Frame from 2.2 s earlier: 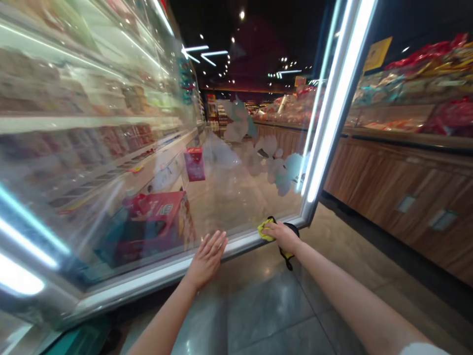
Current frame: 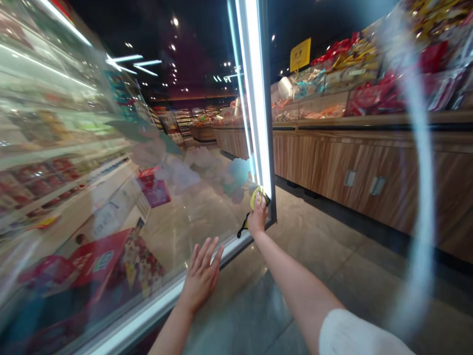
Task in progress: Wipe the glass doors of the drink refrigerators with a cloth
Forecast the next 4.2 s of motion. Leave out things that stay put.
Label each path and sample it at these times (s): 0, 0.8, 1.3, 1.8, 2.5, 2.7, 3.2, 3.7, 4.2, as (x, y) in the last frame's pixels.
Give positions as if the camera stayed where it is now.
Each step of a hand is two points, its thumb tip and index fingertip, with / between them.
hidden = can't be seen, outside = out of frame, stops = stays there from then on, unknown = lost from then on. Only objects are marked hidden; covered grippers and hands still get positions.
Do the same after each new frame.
yellow and black cloth: (259, 199) (252, 167) (221, 134) (258, 194) (264, 119) (253, 39) (268, 131) (280, 162) (292, 193)
glass fridge door with lotus decal: (140, 128) (140, 128) (140, 128) (140, 128) (140, 128) (140, 128) (140, 128) (140, 128) (86, 67)
left hand: (218, 265)/(225, 247) (200, 269)/(204, 251) (219, 250)/(223, 233) (237, 235)/(244, 220) (241, 190)/(247, 173) (243, 162)/(250, 143) (230, 166)/(240, 145) (183, 272)/(196, 229) (257, 277)/(260, 243)
right hand: (256, 209)/(257, 191) (243, 182)/(244, 160) (228, 153)/(211, 130) (261, 205)/(250, 189) (262, 115)/(263, 106) (249, 9)/(246, 8) (264, 113)/(260, 119) unknown

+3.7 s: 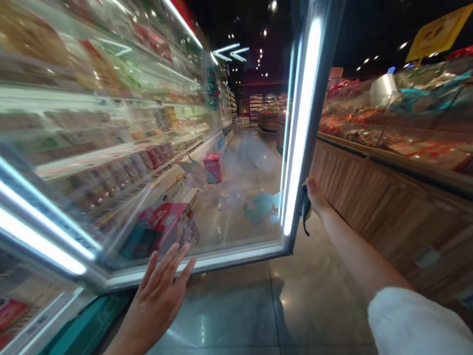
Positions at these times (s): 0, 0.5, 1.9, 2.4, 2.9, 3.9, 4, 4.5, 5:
yellow and black cloth: (305, 212) (306, 247) hidden hidden hidden hidden hidden hidden hidden
left hand: (187, 280)/(201, 258) (229, 310)/(241, 289) unknown

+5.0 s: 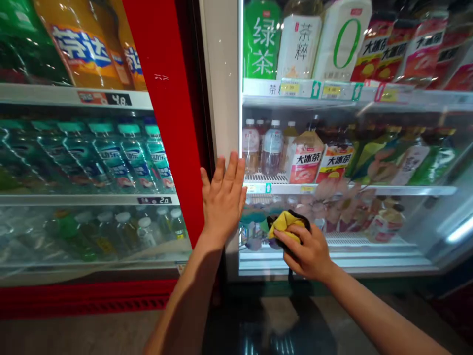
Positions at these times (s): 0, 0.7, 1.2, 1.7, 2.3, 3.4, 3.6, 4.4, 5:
yellow and black cloth: (287, 228) (274, 260) (265, 263) (247, 283) (246, 282) (295, 278) (283, 274) (314, 277) (358, 262)
left hand: (243, 187)/(244, 159) (238, 255)/(242, 239) (236, 257)/(241, 241) (233, 261)/(240, 241) (231, 263)/(239, 245) (240, 297)/(258, 283) (246, 299)/(261, 284) (281, 299)/(292, 280) (303, 286)/(317, 273)
right hand: (286, 247)/(276, 233) (275, 272)/(262, 273) (266, 277)/(253, 277) (251, 293)/(239, 296) (245, 297)/(233, 299) (298, 289)/(288, 290) (290, 286)/(279, 287) (323, 285)/(313, 284) (355, 270)/(346, 270)

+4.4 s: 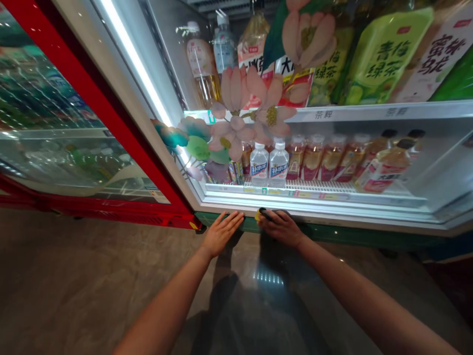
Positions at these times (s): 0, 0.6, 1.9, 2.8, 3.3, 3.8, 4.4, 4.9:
yellow and black cloth: (264, 217) (312, 208) (381, 214) (407, 219) (442, 208) outside (435, 192) (394, 196)
left hand: (230, 229)/(244, 217) (252, 222)/(268, 214) (272, 219)/(293, 214) (326, 220)/(349, 216) (345, 216)/(374, 214) (351, 215)/(375, 210) (339, 211)/(368, 206) (313, 209)/(340, 203)
right hand: (272, 224)/(260, 222) (307, 215)/(294, 213) (364, 221)/(357, 205) (405, 218)/(455, 217) unknown

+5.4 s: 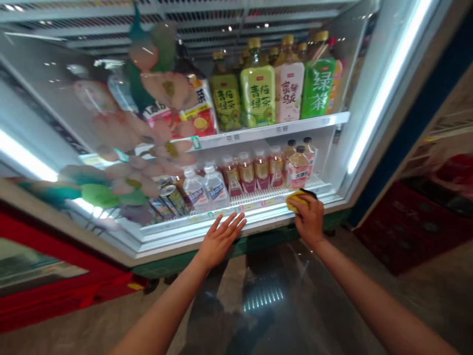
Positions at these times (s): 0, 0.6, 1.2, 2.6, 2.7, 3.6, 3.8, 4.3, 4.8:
yellow and black cloth: (299, 200) (276, 195) (247, 199) (186, 231) (189, 237) (136, 245) (124, 245) (112, 252) (87, 241)
left hand: (231, 236)/(246, 222) (203, 249)/(217, 236) (194, 246)/(207, 235) (140, 268)/(149, 254) (139, 269)/(147, 255) (107, 286)/(108, 266) (101, 289)/(111, 267) (91, 294)/(102, 271) (74, 298)/(75, 274)
right hand: (297, 210)/(286, 200) (271, 212)/(261, 201) (245, 212)/(238, 197) (188, 240)/(174, 233) (192, 242)/(178, 236) (142, 256)/(122, 253) (128, 257)/(111, 255) (116, 270)/(105, 267) (95, 262)/(79, 259)

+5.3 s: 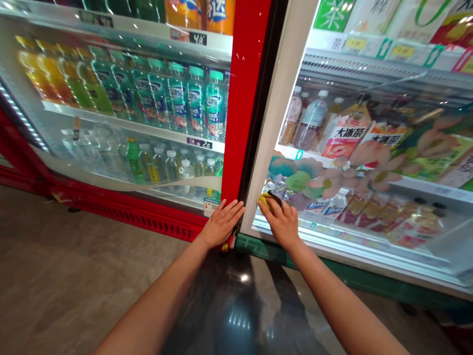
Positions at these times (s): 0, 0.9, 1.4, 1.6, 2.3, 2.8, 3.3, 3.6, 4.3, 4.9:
yellow and black cloth: (268, 201) (302, 211) (323, 220) (332, 209) (351, 227) (373, 229) (395, 227) (432, 241) (462, 231) outside
left hand: (232, 223)/(245, 210) (255, 222)/(274, 210) (277, 221)/(299, 213) (286, 222)/(308, 215) (307, 226)/(329, 221) (332, 227)/(360, 220) (344, 231)/(379, 224) (355, 235)/(393, 230) (392, 239)/(424, 239) (427, 239)/(461, 241)
right hand: (267, 211)/(257, 204) (298, 220)/(290, 212) (322, 225)/(314, 219) (331, 221)/(323, 213) (349, 231)/(341, 224) (379, 234)/(366, 224) (400, 237)/(387, 223) (416, 244)/(422, 229) (443, 243)/(455, 225) outside

